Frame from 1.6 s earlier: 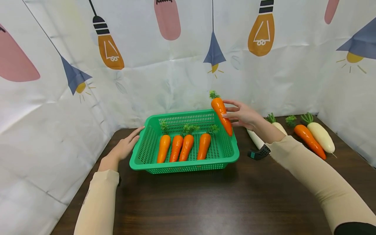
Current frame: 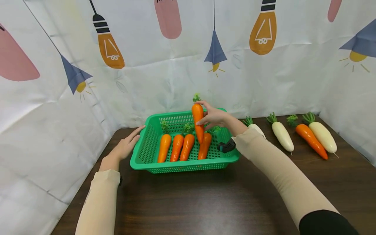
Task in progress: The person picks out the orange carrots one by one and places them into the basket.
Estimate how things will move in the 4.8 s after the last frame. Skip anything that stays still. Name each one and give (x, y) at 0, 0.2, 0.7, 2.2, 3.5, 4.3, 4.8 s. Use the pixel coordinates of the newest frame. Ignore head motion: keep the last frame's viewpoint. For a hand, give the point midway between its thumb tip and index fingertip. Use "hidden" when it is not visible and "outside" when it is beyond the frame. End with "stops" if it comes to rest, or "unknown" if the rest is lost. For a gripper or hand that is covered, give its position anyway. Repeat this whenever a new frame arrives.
orange carrot with green top: (199, 121) (197, 123) (197, 129) (197, 143) stops
right hand: (190, 113) (189, 115) (188, 121) (190, 135) (197, 124) (231, 119) (262, 120)

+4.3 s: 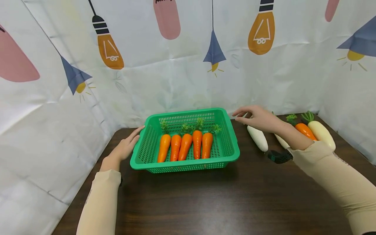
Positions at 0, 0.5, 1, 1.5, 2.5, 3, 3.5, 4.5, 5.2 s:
orange carrot with green top: (308, 135) (308, 135) (308, 135) (310, 139) (307, 139) (302, 137) (302, 138) (297, 122) (271, 115)
right hand: (230, 119) (260, 120) (284, 122) (294, 127) (298, 130) (295, 131) (296, 130) (292, 111) (267, 105)

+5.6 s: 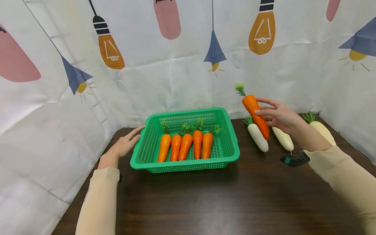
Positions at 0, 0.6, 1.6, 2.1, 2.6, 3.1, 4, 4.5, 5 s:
orange carrot with green top: (256, 116) (236, 116) (212, 122) (210, 125) (212, 129) (211, 130) (211, 138) (214, 140) (214, 142)
right hand: (251, 105) (230, 102) (204, 108) (200, 113) (201, 120) (199, 122) (202, 128) (203, 131) (202, 134)

